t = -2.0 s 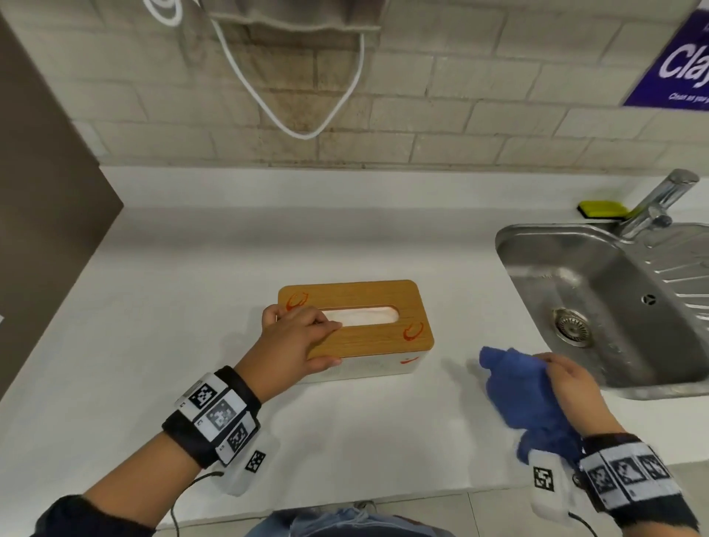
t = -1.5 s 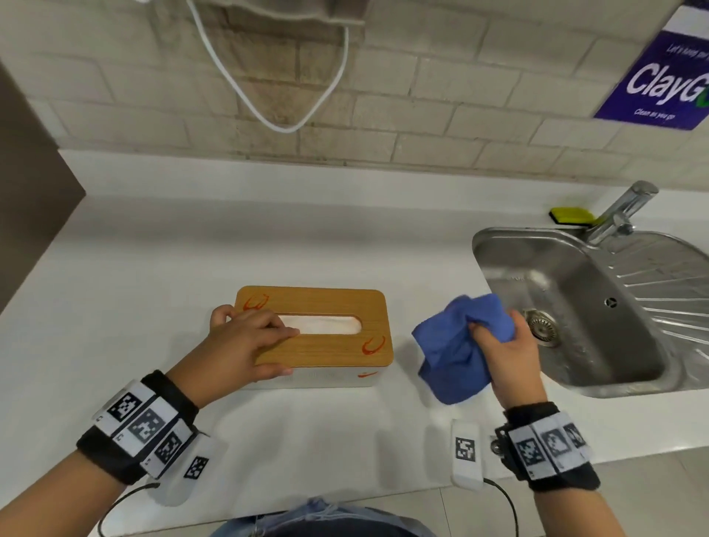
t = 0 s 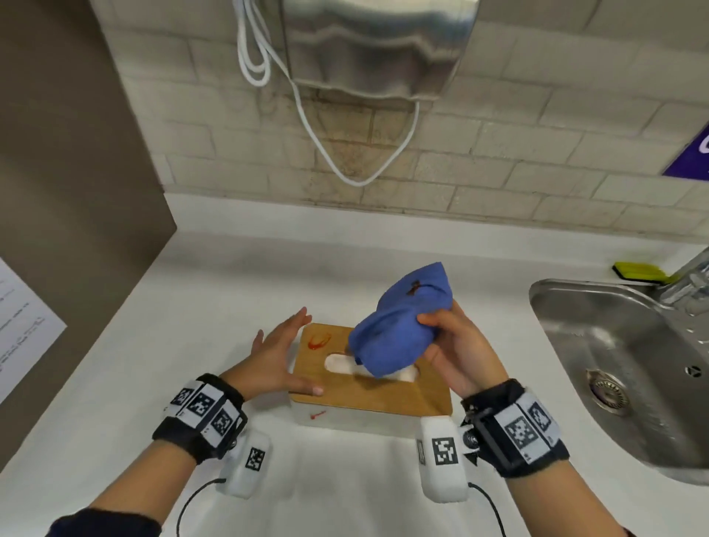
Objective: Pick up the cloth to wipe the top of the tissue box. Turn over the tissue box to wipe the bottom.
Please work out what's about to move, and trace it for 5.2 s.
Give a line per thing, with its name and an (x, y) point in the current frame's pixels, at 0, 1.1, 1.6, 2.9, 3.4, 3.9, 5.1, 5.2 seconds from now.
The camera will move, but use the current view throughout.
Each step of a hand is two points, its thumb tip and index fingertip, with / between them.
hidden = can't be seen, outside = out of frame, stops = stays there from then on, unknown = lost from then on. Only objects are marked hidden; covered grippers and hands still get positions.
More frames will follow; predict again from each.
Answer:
white tissue box with wooden lid: (369, 384) (357, 388) (364, 378) (380, 392) (383, 384) (375, 359) (392, 372) (391, 372)
blue cloth: (401, 321) (318, 333) (376, 314) (393, 302) (531, 385) (480, 365) (358, 377) (346, 379)
left hand: (326, 392)/(307, 307) (318, 388)/(280, 293) (321, 391)/(282, 296) (333, 386)/(324, 311) (407, 426)/(407, 380) (365, 327)/(385, 323) (369, 343)/(392, 335) (369, 345)/(394, 338)
right hand: (420, 310)/(411, 287) (323, 344)/(304, 342) (374, 317)/(372, 309) (401, 304)/(384, 295) (550, 391)/(525, 364) (471, 368)/(491, 341) (357, 403)/(352, 353) (347, 407)/(342, 357)

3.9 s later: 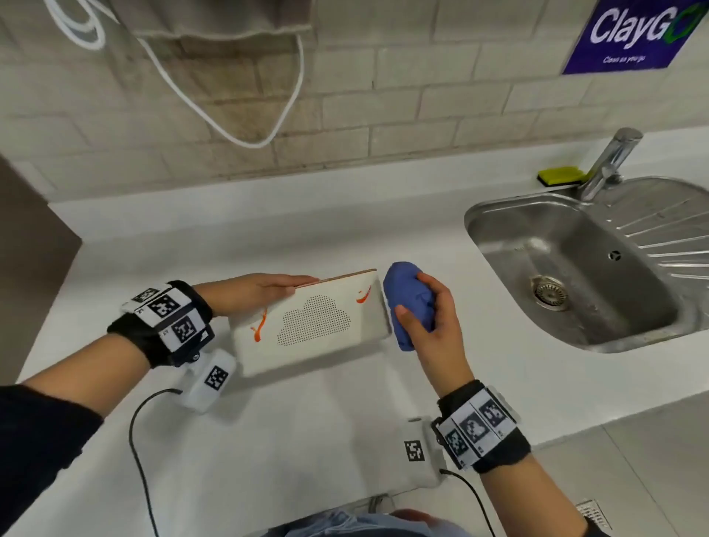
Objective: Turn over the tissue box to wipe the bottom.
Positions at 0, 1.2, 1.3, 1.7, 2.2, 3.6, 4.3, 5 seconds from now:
white tissue box with wooden lid: (314, 322) (330, 330) (330, 330) (327, 333) (327, 344) (266, 326) (237, 305) (240, 290)
blue cloth: (408, 301) (291, 345) (282, 349) (288, 376) (410, 360) (409, 304) (268, 265) (293, 343)
left hand: (295, 293)/(317, 284) (301, 309)/(324, 295) (301, 311)/(326, 297) (303, 309)/(328, 294) (315, 324)/(332, 293) (301, 342)/(290, 315) (208, 271)/(230, 270) (192, 259)/(225, 263)
right hand: (399, 306)/(415, 275) (295, 370)/(280, 323) (289, 376)/(275, 330) (301, 389)/(276, 363) (414, 340)/(395, 329) (398, 318)/(417, 294) (270, 280)/(264, 243) (296, 319)/(282, 336)

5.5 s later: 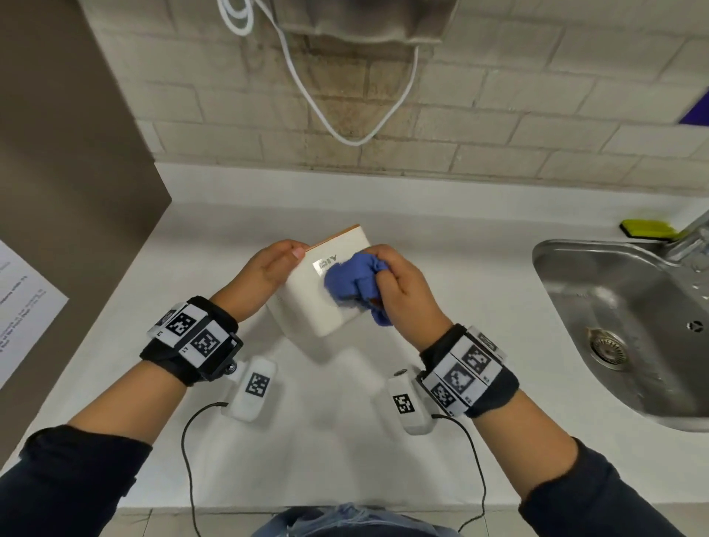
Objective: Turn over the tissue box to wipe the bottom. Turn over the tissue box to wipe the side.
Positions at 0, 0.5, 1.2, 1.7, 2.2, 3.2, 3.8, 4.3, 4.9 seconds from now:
white tissue box with wooden lid: (325, 286) (342, 333) (300, 320) (316, 333) (321, 335) (308, 311) (312, 305) (310, 309) (311, 313)
blue cloth: (358, 282) (469, 299) (421, 318) (438, 331) (405, 294) (369, 299) (288, 313) (335, 359) (383, 297)
left hand: (301, 249)/(317, 255) (348, 381)/(351, 340) (323, 389)/(289, 344) (289, 342)/(292, 315) (278, 327)/(296, 303) (271, 303)/(291, 278) (266, 297)/(286, 278) (268, 298)/(286, 276) (271, 305)/(294, 283)
right hand: (378, 266)/(356, 268) (497, 284)/(466, 275) (434, 310)/(420, 299) (447, 287)/(435, 328) (397, 287)/(415, 281) (382, 292)/(373, 285) (295, 325)/(282, 316) (344, 355)/(344, 364) (396, 287)/(391, 275)

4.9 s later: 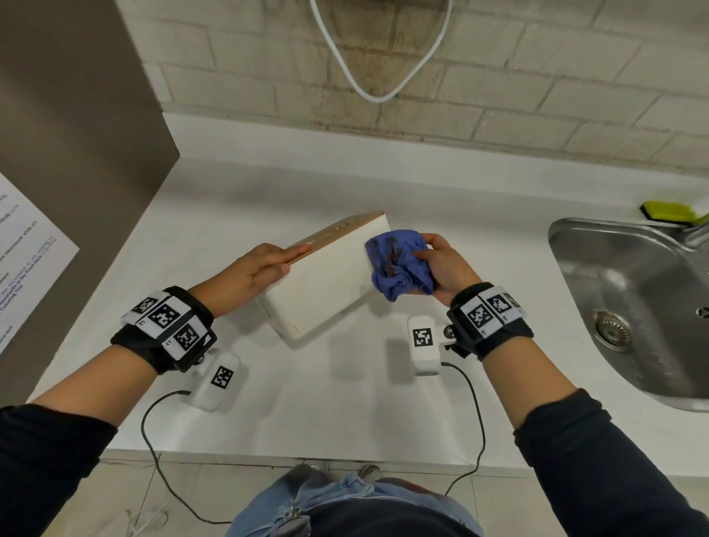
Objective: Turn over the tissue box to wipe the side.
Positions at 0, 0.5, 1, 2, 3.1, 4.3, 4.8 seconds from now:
white tissue box with wooden lid: (327, 275) (324, 272) (323, 271) (323, 268) (290, 278) (278, 247) (276, 233)
blue cloth: (399, 264) (393, 263) (378, 255) (374, 290) (427, 284) (312, 207) (287, 264)
left hand: (287, 264)/(311, 242) (285, 261)/(306, 241) (282, 259)/(305, 239) (279, 254)/(299, 239) (349, 355)/(325, 297) (258, 208)/(271, 215) (238, 189)/(259, 207)
right hand: (413, 254)/(409, 242) (392, 289)/(420, 220) (378, 260)/(382, 233) (375, 303)/(362, 299) (429, 266)/(420, 260) (299, 217)/(303, 192) (292, 268)/(279, 278)

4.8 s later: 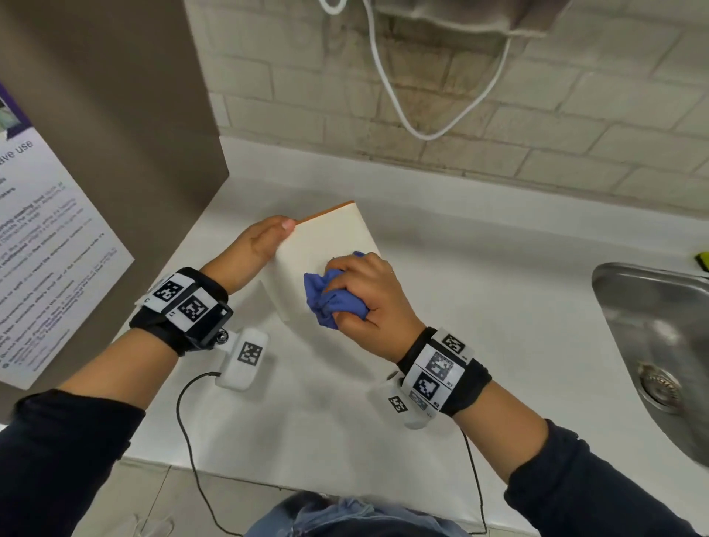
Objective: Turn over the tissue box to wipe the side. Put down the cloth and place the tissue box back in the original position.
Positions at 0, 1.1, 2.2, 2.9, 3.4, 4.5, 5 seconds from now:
white tissue box with wooden lid: (321, 264) (324, 266) (330, 270) (333, 274) (321, 332) (278, 322) (360, 352)
blue cloth: (332, 298) (327, 297) (383, 235) (333, 299) (469, 314) (403, 334) (642, 404)
left hand: (291, 220)/(307, 236) (296, 222)/(307, 239) (305, 232)/(316, 243) (301, 232)/(315, 242) (311, 398)/(323, 344) (278, 381)/(238, 305) (313, 417)/(333, 332)
right hand: (338, 302)/(323, 310) (321, 314)/(307, 308) (374, 242)/(376, 234) (331, 321)/(321, 298) (469, 285)/(478, 280) (407, 322)/(423, 300) (613, 394)/(617, 377)

